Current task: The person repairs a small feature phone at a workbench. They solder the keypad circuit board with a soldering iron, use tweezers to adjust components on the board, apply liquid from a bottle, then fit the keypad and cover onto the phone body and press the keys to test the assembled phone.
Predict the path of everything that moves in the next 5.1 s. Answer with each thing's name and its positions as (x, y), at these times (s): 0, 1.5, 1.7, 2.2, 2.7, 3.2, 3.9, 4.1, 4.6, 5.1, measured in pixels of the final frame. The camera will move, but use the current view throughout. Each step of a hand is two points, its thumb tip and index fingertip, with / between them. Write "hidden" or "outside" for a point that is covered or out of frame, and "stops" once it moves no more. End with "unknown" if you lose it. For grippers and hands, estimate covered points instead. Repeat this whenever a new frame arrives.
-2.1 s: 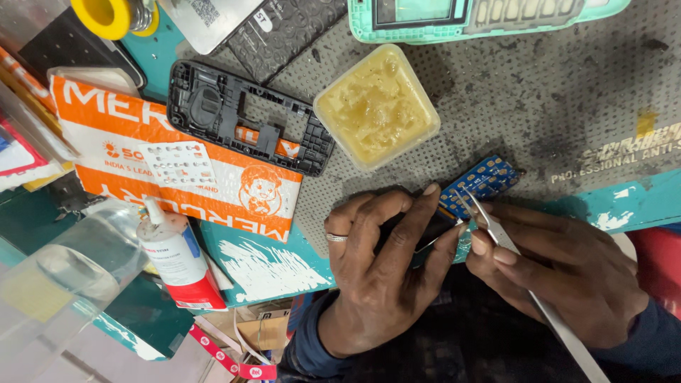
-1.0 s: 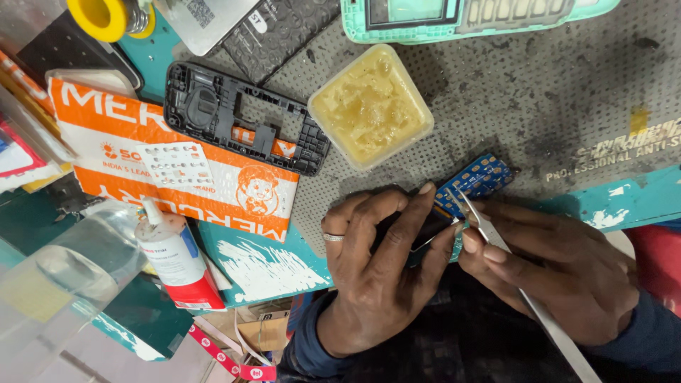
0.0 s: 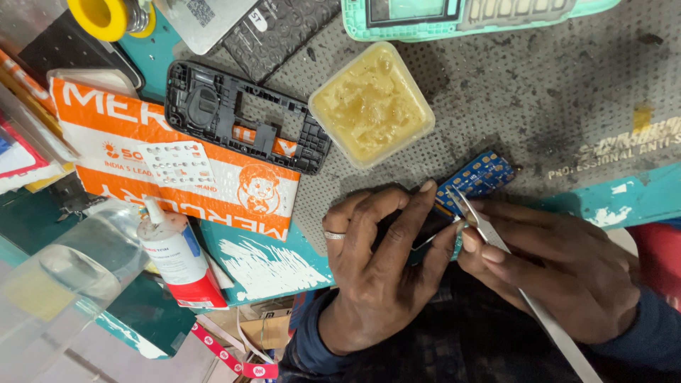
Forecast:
metal tweezers: (525, 294) (613, 45) stops
blue phone circuit board with screen: (448, 198) (416, 172) (416, 172) (416, 172) (416, 172) (416, 172) (405, 143) (400, 147) (419, 168) (432, 196)
white keypad dome sheet: (179, 164) hidden hidden (226, 264) (445, 190) (449, 147) (570, 37) (568, 51) (536, 106) (508, 138)
left hand: (451, 228)/(427, 186) (221, 76)/(221, 82) (171, 78)/(172, 80) (233, 232)/(224, 241) (412, 265)/(387, 266) (430, 179)/(421, 155) (407, 149)/(378, 108) (397, 145)/(383, 120) (417, 166)/(413, 128) (441, 191)/(441, 156)
right hand: (473, 264)/(487, 244) (554, 130)/(601, 92) (531, 158)/(570, 121) (558, 196)/(505, 159) (469, 212)/(455, 163) (456, 177)/(458, 156) (599, 61)/(629, 15) (605, 70)/(635, 39) (574, 114)/(596, 100) (549, 135)/(567, 126)

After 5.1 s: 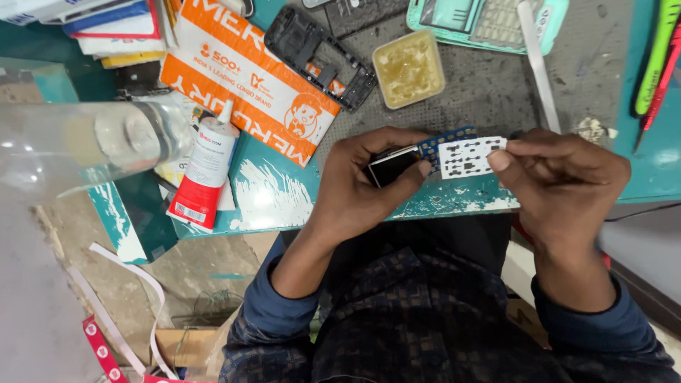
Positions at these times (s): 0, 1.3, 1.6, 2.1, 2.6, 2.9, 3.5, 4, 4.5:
blue phone circuit board with screen: (424, 156) (423, 158) (421, 161) (415, 166) stops
white keypad dome sheet: (471, 157) (478, 161) (490, 172) (464, 176) (460, 176) stops
left hand: (424, 168)/(430, 143) (433, 168)/(434, 146) (431, 177)/(431, 150) (431, 179)/(431, 154) stops
right hand: (500, 152)/(512, 147) (507, 158)/(520, 155) (520, 169)/(535, 169) (488, 183)/(507, 180) (482, 179)/(502, 172) (480, 175)/(499, 171) (479, 175)/(500, 171) stops

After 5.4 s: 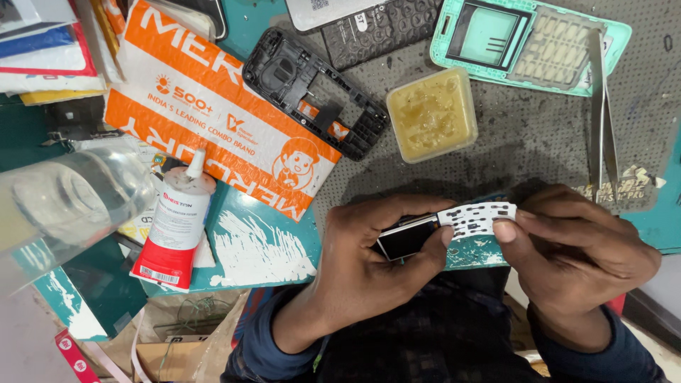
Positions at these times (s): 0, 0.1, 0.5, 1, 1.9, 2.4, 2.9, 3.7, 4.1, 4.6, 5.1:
blue phone circuit board with screen: (435, 227) (435, 226) (434, 227) (434, 227) (434, 228) (433, 227) (433, 228) (428, 227) (424, 227) stops
white keypad dome sheet: (477, 218) (477, 218) (475, 219) (475, 218) (472, 218) (473, 218) (471, 218) (466, 218) (462, 218) stops
left hand: (449, 233)/(449, 201) (449, 232)/(448, 202) (448, 233)/(447, 203) (448, 234)/(447, 204) (451, 234)/(448, 204) (450, 233)/(446, 203) (449, 233)/(446, 203) (442, 233)/(441, 205) (439, 231)/(440, 205) (438, 232)/(436, 208) (439, 232)/(436, 209)
right hand: (497, 216)/(518, 216) (496, 217)/(520, 215) (493, 221)/(517, 217) (490, 220)/(518, 216) (488, 223)/(514, 219) (490, 222)/(515, 214) (490, 223)/(515, 216) (492, 224)/(508, 213) (485, 222)/(505, 209) (481, 223)/(504, 212) (478, 225)/(503, 212)

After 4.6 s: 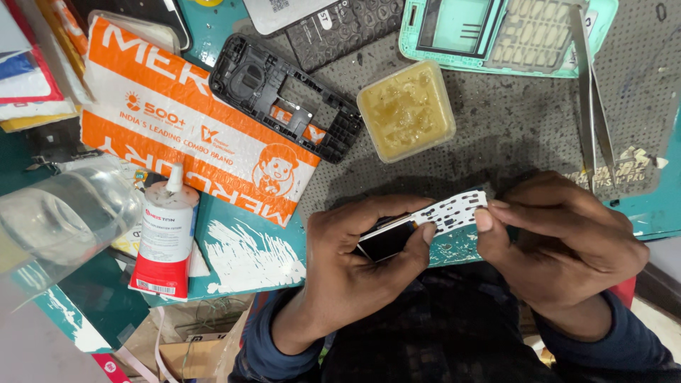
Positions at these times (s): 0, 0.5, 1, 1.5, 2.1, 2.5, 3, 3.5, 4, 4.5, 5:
blue phone circuit board with screen: (415, 223) (414, 223) (412, 224) (413, 223) (412, 224) (403, 211) (410, 157) (408, 174) (433, 139) (413, 150) (415, 141)
white keypad dome sheet: (452, 212) (451, 211) (448, 211) (449, 211) (448, 212) (433, 207) (435, 160) (434, 182) (456, 159) (442, 173) (439, 165)
left hand: (430, 228)/(425, 203) (431, 227)/(425, 204) (428, 228)/(423, 205) (430, 228)/(424, 205) (423, 228)/(419, 206) (411, 222)/(410, 202) (423, 176)/(420, 157) (428, 182)/(422, 169) (433, 191)/(364, 102) (425, 169)/(423, 169) (425, 162)/(423, 161)
right hand: (476, 215)/(499, 202) (473, 217)/(498, 202) (470, 215)/(497, 200) (469, 219)/(496, 201) (466, 214)/(495, 169) (451, 203)/(444, 190) (443, 148)/(433, 134) (439, 178)/(428, 163) (479, 177)/(467, 146) (433, 196)/(437, 156) (441, 190)/(437, 149)

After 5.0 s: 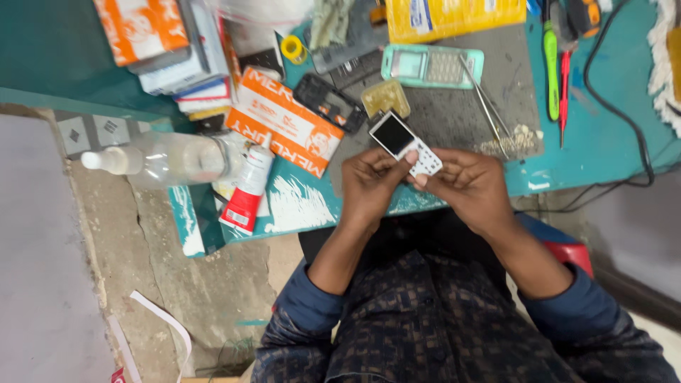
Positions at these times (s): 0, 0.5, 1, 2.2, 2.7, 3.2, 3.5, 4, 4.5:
blue phone circuit board with screen: (405, 145) (404, 142) (399, 154) (411, 165) (408, 165) (407, 165) (407, 165) (407, 159) (409, 166)
white keypad dome sheet: (422, 161) (421, 153) (417, 165) (428, 176) (425, 178) (425, 178) (423, 178) (424, 176) (426, 182)
left hand: (412, 158)/(413, 160) (411, 155)/(412, 156) (408, 169)/(407, 168) (415, 183)/(415, 179) (414, 185)/(413, 182) (414, 182)/(413, 179) (413, 179)/(411, 180) (413, 170)/(410, 177) (413, 177)/(417, 175)
right hand: (424, 177)/(420, 150) (420, 168)/(416, 149) (418, 184)/(413, 166) (425, 192)/(423, 174) (423, 193)/(421, 175) (423, 194)/(421, 175) (426, 187)/(422, 174) (422, 193)/(421, 170) (427, 199)/(425, 186)

